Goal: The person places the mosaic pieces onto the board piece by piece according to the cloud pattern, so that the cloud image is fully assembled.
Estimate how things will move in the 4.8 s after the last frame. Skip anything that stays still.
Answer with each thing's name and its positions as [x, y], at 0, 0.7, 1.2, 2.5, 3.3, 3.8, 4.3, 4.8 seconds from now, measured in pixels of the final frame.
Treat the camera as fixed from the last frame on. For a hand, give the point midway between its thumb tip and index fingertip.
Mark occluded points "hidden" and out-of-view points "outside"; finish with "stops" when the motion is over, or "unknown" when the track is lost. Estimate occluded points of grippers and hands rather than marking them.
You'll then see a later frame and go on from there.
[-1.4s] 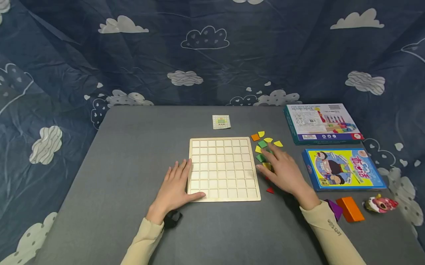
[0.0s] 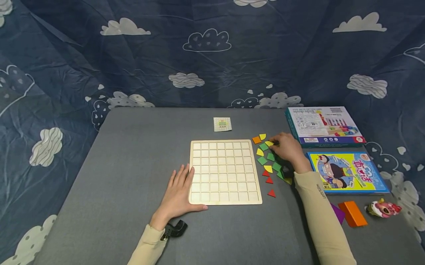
yellow quarter-circle tile: [269, 144] [269, 143] [256, 143] [213, 153] stops
right hand: [275, 143] [275, 144] [261, 143] [220, 152] [219, 151] [222, 152] [246, 143] [262, 138]

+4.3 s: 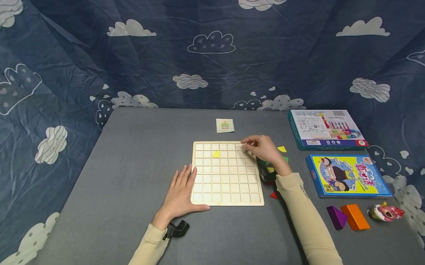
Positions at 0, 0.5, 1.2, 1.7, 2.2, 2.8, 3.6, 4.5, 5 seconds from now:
orange square tile: [259, 142] [259, 142] [259, 142] [261, 142] [261, 142] [247, 144] [227, 153] stops
right hand: [248, 145] [265, 140] [266, 142] [267, 142] [267, 143] [254, 145] [233, 150] [231, 153] [231, 153]

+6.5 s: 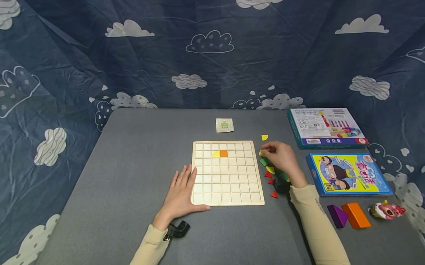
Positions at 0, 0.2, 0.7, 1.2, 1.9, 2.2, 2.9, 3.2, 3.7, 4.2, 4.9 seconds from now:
yellow quarter-circle tile: [262, 153] [261, 153] [261, 152] [262, 152] [247, 149] [237, 151] [231, 153] stops
right hand: [267, 150] [267, 151] [266, 152] [266, 152] [253, 150] [243, 150] [237, 152] [237, 151] [237, 152] [240, 153] [272, 159]

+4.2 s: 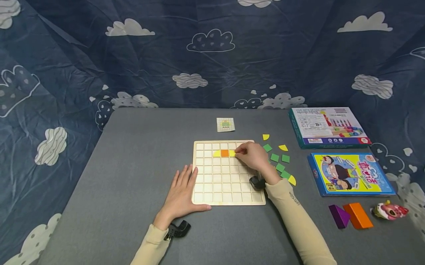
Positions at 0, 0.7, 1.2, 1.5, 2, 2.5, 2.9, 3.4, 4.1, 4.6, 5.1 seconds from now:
yellow quarter-circle tile: [272, 169] [272, 169] [271, 169] [272, 169] [274, 168] [258, 164] [232, 164] [215, 160] [209, 161] stops
right hand: [241, 153] [273, 158] [277, 169] [277, 170] [277, 167] [260, 165] [238, 164] [222, 159] [216, 160] stops

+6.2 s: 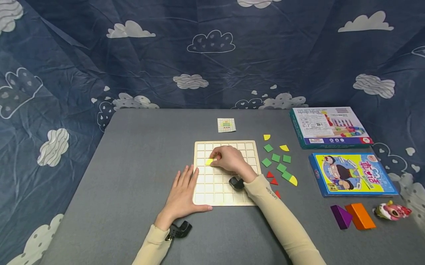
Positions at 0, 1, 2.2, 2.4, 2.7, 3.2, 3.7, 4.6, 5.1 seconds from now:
green square tile: [266, 162] [266, 162] [266, 162] [266, 161] [266, 161] [266, 162] [267, 161] [230, 160] [218, 161]
right hand: [217, 161] [229, 157] [274, 161] [273, 162] [272, 162] [272, 162] [272, 162] [237, 160] [225, 160]

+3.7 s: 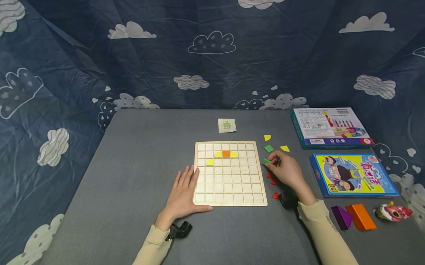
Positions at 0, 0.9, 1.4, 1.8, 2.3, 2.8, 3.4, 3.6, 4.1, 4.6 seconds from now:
green square tile: [268, 161] [231, 160] [219, 162] stops
right hand: [272, 162] [238, 160] [226, 160] [225, 160] [225, 160] [230, 161] [259, 149] [268, 148] [275, 148] [274, 149]

